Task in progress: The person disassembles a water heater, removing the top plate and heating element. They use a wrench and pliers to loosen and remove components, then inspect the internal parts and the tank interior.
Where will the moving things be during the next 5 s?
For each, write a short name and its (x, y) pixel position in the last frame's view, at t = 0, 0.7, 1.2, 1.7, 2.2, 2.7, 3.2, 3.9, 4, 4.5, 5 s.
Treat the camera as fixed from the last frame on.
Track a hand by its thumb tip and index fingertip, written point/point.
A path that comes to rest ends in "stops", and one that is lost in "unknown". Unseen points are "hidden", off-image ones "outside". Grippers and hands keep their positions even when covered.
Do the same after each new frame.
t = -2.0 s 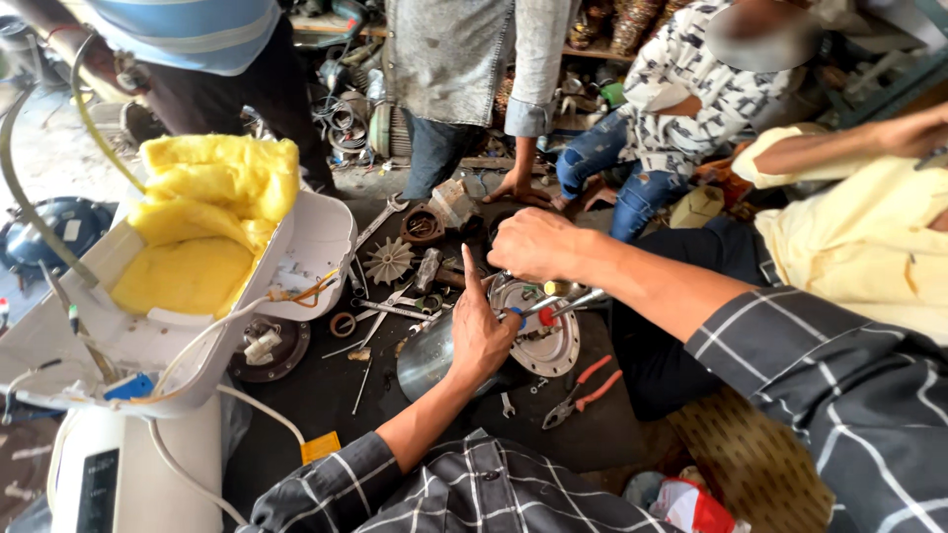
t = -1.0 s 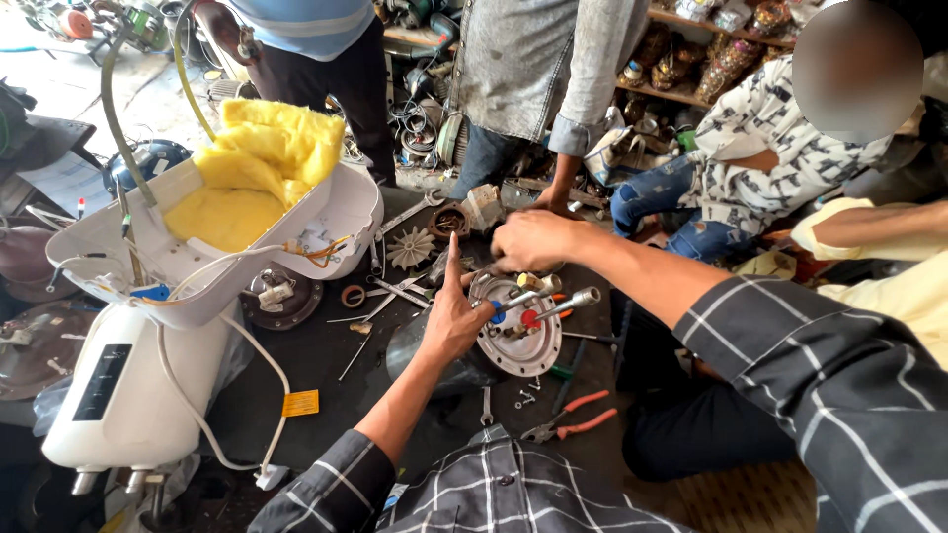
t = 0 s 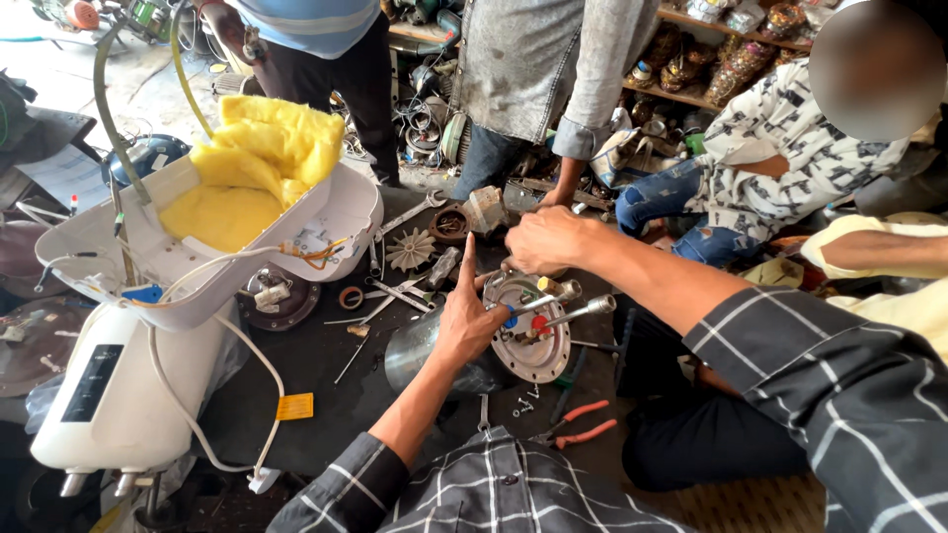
left hand: (504, 310)/(461, 229) (500, 311)/(456, 232) (502, 310)/(455, 232) (507, 312)/(462, 231) (501, 313)/(458, 234) (504, 314)/(458, 233) (497, 313)/(452, 233) (496, 313)/(453, 233) (495, 314)/(451, 236) (495, 314)/(449, 235) (483, 313)/(439, 234)
right hand: (508, 268)/(530, 255) (507, 278)/(515, 262) (511, 275)/(513, 258) (514, 285)/(522, 259) (521, 283)/(526, 264) (516, 287)/(527, 263) (508, 278)/(519, 261) (503, 278)/(519, 263) (503, 277)/(519, 262) (509, 291)/(523, 263) (507, 272)/(516, 264)

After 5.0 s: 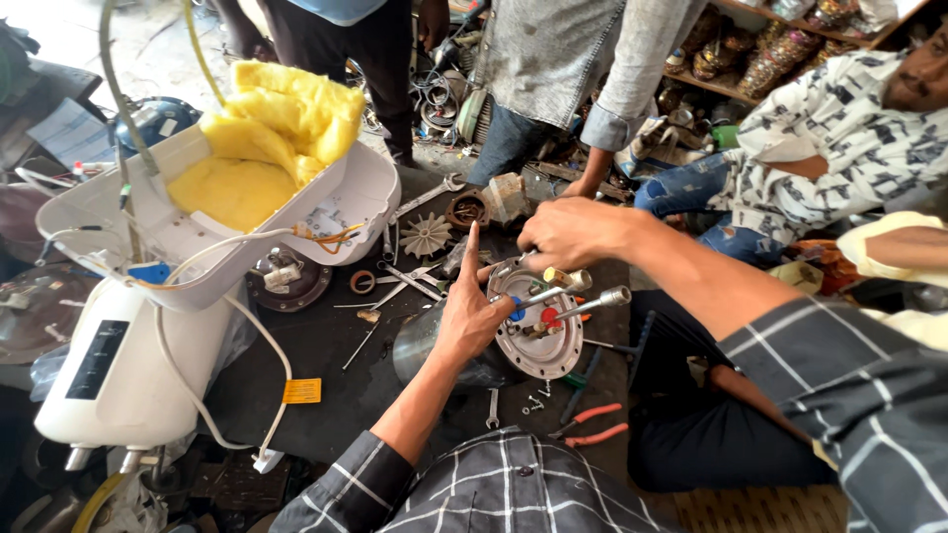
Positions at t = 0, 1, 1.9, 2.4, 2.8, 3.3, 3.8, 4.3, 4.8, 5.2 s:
steel cylindrical tank: (436, 346) (415, 437) (374, 523) outside outside stops
round top plate with heating element: (536, 324) (419, 423) (360, 414) (354, 386) (400, 391) stops
long green-handled screwdriver: hidden (533, 392) (533, 392) (559, 418) outside outside outside (558, 486) (461, 392) (534, 495)
left hand: (506, 302)/(465, 218) (439, 296)/(418, 225) (387, 233)/(371, 234) (406, 215)/(384, 184) (415, 202)/(406, 183) (418, 186)/(397, 182) (416, 188)/(401, 175) (426, 191)/(412, 186) (422, 205)/(404, 191) (422, 220)/(407, 213)
right hand: (532, 261)/(541, 252) (531, 405)/(540, 386) (546, 372)/(534, 349) (575, 387)/(562, 353) (631, 394)/(617, 352) (619, 375)/(606, 340) (611, 375)/(593, 337) (566, 311)/(550, 275) (483, 272)/(466, 238) (551, 340)/(541, 308)

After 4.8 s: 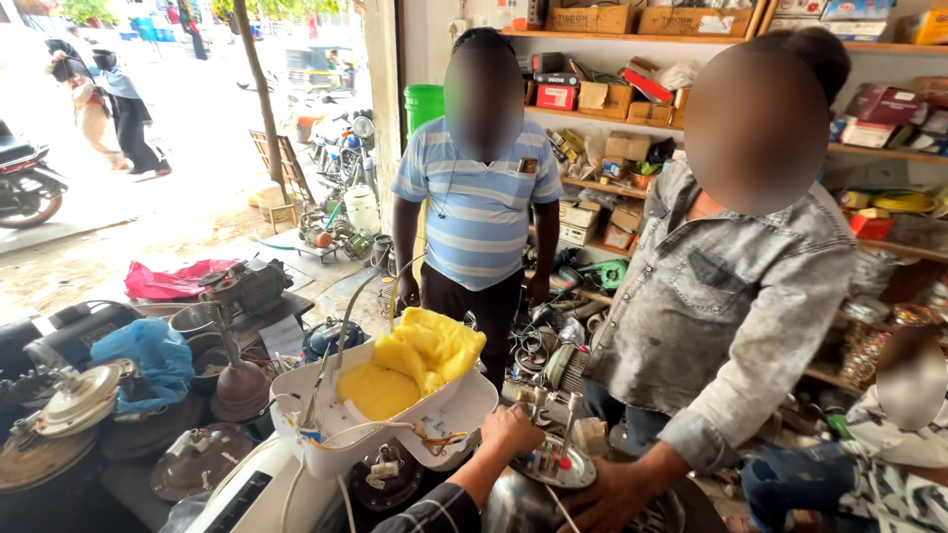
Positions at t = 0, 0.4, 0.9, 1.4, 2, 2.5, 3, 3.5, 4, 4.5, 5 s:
steel cylindrical tank: (526, 506) (526, 506) (526, 506) (526, 506) (526, 506) (526, 506) (526, 506) (526, 506) outside outside (361, 502)
round top plate with heating element: (551, 460) (551, 460) (551, 460) (551, 460) (551, 460) (551, 460) (551, 460) outside outside outside (401, 475)
long green-handled screwdriver: (567, 517) outside outside outside outside outside outside outside outside outside hidden
left hand: (531, 426)/(518, 412) (530, 439)/(517, 431) (511, 440)/(520, 415) (491, 435)/(508, 412) (495, 450)/(510, 421) (499, 448)/(511, 419) (501, 449)/(510, 416) (499, 450)/(504, 417) (505, 466)/(508, 419) (515, 521)/(508, 431) outside/(476, 435)
right hand: (581, 494)/(569, 458) outside outside outside outside outside outside outside outside outside outside/(583, 482)

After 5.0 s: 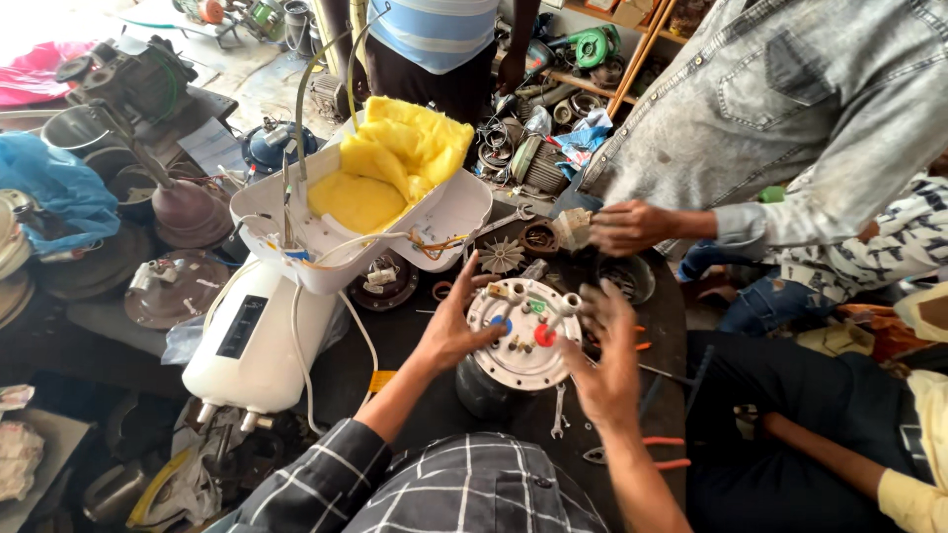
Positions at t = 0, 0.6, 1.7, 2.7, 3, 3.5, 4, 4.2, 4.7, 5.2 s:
steel cylindrical tank: (496, 382) (486, 368) (479, 348) (491, 339) (496, 336) (516, 360) (544, 354) (568, 347) stops
round top plate with heating element: (523, 335) (530, 344) (553, 333) (566, 327) (562, 336) (570, 349) (572, 352) (572, 352) (584, 313) (592, 308)
long green-handled screwdriver: hidden hidden (617, 465) (617, 465) (617, 465) (617, 465) (617, 465) (617, 465) (615, 470) (662, 519)
left hand: (504, 333)/(473, 250) (487, 335)/(476, 263) (485, 337)/(485, 245) (520, 350)/(522, 241) (519, 358)/(511, 247) (555, 388)/(561, 274) (591, 346)/(597, 279) (588, 335)/(601, 290) (610, 299)/(603, 265) (621, 290)/(605, 263)
right hand: (558, 337)/(601, 285) (499, 299)/(512, 277) (526, 259)/(537, 246) (562, 269)/(568, 256) (620, 275)/(634, 242) (610, 320)/(603, 306) (635, 320)/(624, 309) (636, 431)/(651, 417) (619, 506)/(633, 496) outside

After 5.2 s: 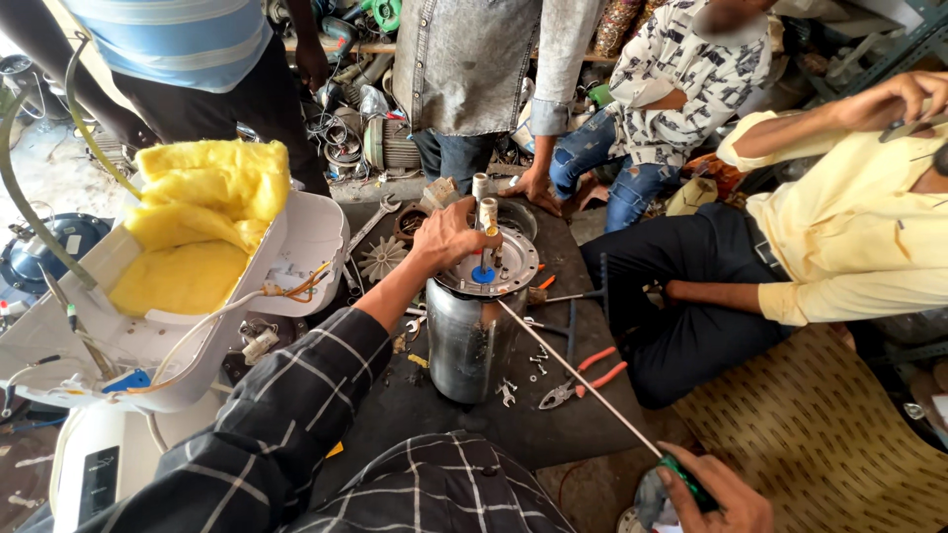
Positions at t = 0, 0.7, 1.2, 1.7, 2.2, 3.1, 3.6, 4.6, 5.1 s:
round top plate with heating element: (486, 261) (491, 263) (487, 266) (488, 288) (486, 291) (489, 292) (483, 290) (478, 280) (481, 291)
long green-handled screwdriver: (622, 420) (601, 420) (555, 427) (590, 454) (611, 465) (586, 471) (592, 467) (591, 452) (581, 428)
left hand: (500, 240)/(475, 218) (509, 243)/(482, 216) (502, 247)/(477, 219) (502, 275)/(480, 240) (496, 278)/(478, 254) (495, 283)/(483, 246) (487, 280)/(477, 243) (474, 263)/(469, 233) (480, 275)/(476, 242)
right hand: (665, 464)/(670, 449) (639, 485)/(626, 450) (574, 483)/(580, 453) (632, 522)/(622, 492) (654, 531)/(648, 507) (630, 527)/(603, 504) (638, 518)/(618, 502) (629, 498)/(605, 479) (614, 473)/(594, 459)

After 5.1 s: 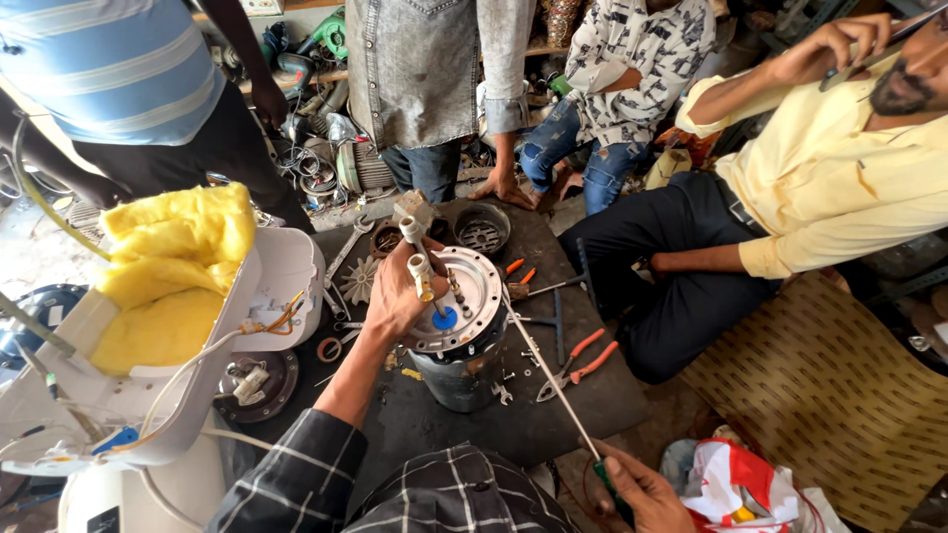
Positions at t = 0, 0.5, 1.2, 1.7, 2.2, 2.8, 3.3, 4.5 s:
round top plate with heating element: (447, 299) (441, 295) (451, 283) (375, 232) (272, 275) (246, 440) (289, 505) outside
long green-handled screwdriver: (575, 419) (582, 415) (558, 393) (602, 359) (547, 339) (555, 333) stops
left hand: (443, 284)/(436, 252) (432, 280)/(429, 247) (444, 267)/(445, 229) (341, 209)/(347, 160) (182, 273)/(193, 210) (144, 519)/(176, 433) outside/(206, 498) outside
right hand: (612, 459)/(592, 448) (616, 448)/(599, 439) (586, 409)/(568, 406) (617, 391)/(612, 380) (560, 369)/(555, 338) (581, 342)/(575, 318) (591, 320)/(576, 302) (577, 237)/(567, 231)

